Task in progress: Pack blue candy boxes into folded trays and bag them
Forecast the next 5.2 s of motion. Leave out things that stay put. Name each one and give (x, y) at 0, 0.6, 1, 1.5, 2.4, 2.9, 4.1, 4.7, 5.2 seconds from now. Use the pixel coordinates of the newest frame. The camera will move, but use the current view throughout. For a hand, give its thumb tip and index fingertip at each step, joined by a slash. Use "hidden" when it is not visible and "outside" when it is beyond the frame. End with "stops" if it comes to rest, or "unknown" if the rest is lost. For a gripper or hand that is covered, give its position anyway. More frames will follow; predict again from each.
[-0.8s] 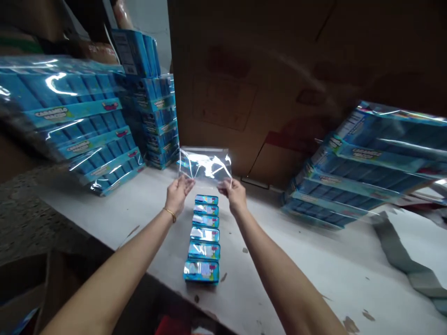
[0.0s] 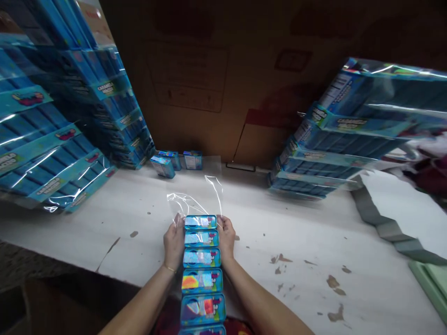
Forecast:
clear plastic bag: (197, 194) (205, 205) (206, 202) (205, 203) (204, 213) (206, 268) (205, 240) (191, 229) (206, 249)
tray filled with blue candy boxes: (202, 277) (202, 277) (202, 277) (202, 277) (202, 277) (202, 277) (206, 230) (192, 225) (207, 250)
right hand: (219, 218)/(217, 218) (227, 232)/(229, 226) (230, 229)/(226, 223) (226, 220)/(223, 224) (226, 239)/(228, 247) outside (208, 310)/(201, 317) (226, 208)/(229, 215) (262, 254)/(256, 249)

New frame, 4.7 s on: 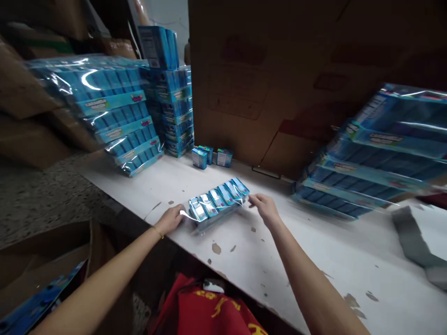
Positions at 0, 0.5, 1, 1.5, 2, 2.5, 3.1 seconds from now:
clear plastic bag: (217, 206) (226, 224) (222, 221) (224, 222) (224, 223) (227, 225) (328, 253)
tray filled with blue candy boxes: (219, 202) (227, 224) (225, 220) (226, 221) (225, 223) (226, 225) (343, 258)
left hand: (184, 212)/(185, 216) (185, 212)/(188, 208) (187, 225)/(190, 223) (186, 220)/(190, 217) (184, 208)/(188, 211) (191, 204)/(190, 212) (299, 221)/(290, 228)
right hand: (249, 195)/(250, 202) (275, 239)/(270, 236) (258, 238)/(249, 234) (257, 235)/(249, 232) (260, 226)/(255, 226) (264, 222)/(264, 231) (414, 272)/(406, 276)

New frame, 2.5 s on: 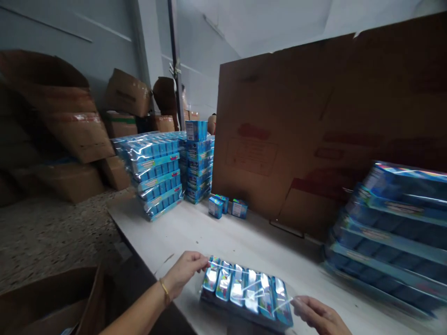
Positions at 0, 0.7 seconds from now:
clear plastic bag: (246, 292) outside
tray filled with blue candy boxes: (246, 292) outside
left hand: (209, 259)/(207, 269) (330, 297)/(322, 309)
right hand: (290, 295)/(291, 309) outside

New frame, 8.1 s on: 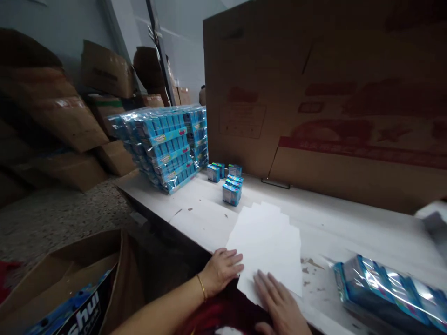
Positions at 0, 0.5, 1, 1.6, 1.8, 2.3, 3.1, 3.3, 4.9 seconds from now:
white and blue foldable cardboard tray: (267, 249) (262, 238) (261, 241) (265, 245) (264, 245) (255, 240) (258, 226) (259, 227) (254, 262)
left hand: (237, 274)/(245, 266) (243, 265)/(249, 262) (235, 262)/(241, 258) (254, 262)/(245, 266) (255, 265)/(246, 266) (261, 264)/(255, 265) (259, 257)/(262, 256) (255, 251)/(258, 251) (245, 218)/(237, 213)
right hand: (261, 304)/(253, 275) (275, 292)/(262, 274) (279, 294)/(267, 278) (290, 303)/(277, 280) (283, 280)/(278, 280) (269, 273)/(269, 273) (275, 268)/(267, 250) (271, 268)/(263, 256) (252, 319)/(246, 311)

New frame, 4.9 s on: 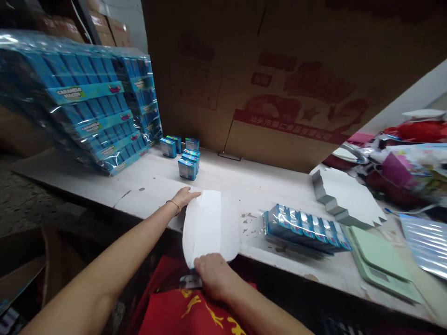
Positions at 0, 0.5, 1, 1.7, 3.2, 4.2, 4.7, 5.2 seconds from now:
white and blue foldable cardboard tray: (209, 228) (206, 236) (203, 240) (203, 242) (204, 243) (204, 243) (204, 244) (206, 222)
left hand: (200, 193)/(194, 190) (190, 202)/(193, 203) (194, 201)/(196, 203) (202, 207)/(200, 196) (206, 198)/(201, 205) (201, 204)/(199, 206) (201, 208)/(202, 207) (198, 215)/(199, 203)
right hand: (203, 273)/(199, 269) (222, 198)/(220, 194) (207, 207)/(204, 207) (218, 207)/(212, 203) (211, 200)/(211, 207) (214, 202)/(209, 201) (211, 209)/(206, 208) unknown

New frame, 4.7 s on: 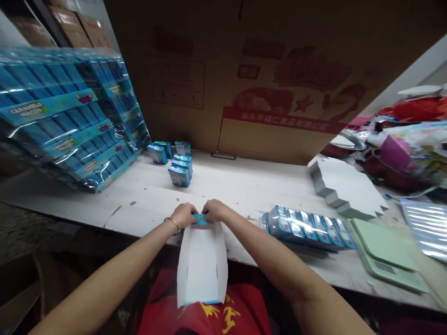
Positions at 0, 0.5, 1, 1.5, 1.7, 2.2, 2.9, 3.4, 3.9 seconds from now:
white and blue foldable cardboard tray: (203, 258) (201, 239) (201, 214) (201, 215) (202, 218) (201, 224) (197, 226) (200, 230) (194, 228)
left hand: (197, 219)/(198, 216) (192, 232)/(192, 218) (195, 230)/(197, 216) (197, 230)/(191, 230) (199, 234)/(192, 233) (195, 246)/(190, 237) (188, 213)/(193, 213) (188, 219)/(188, 217) (184, 226)/(181, 221)

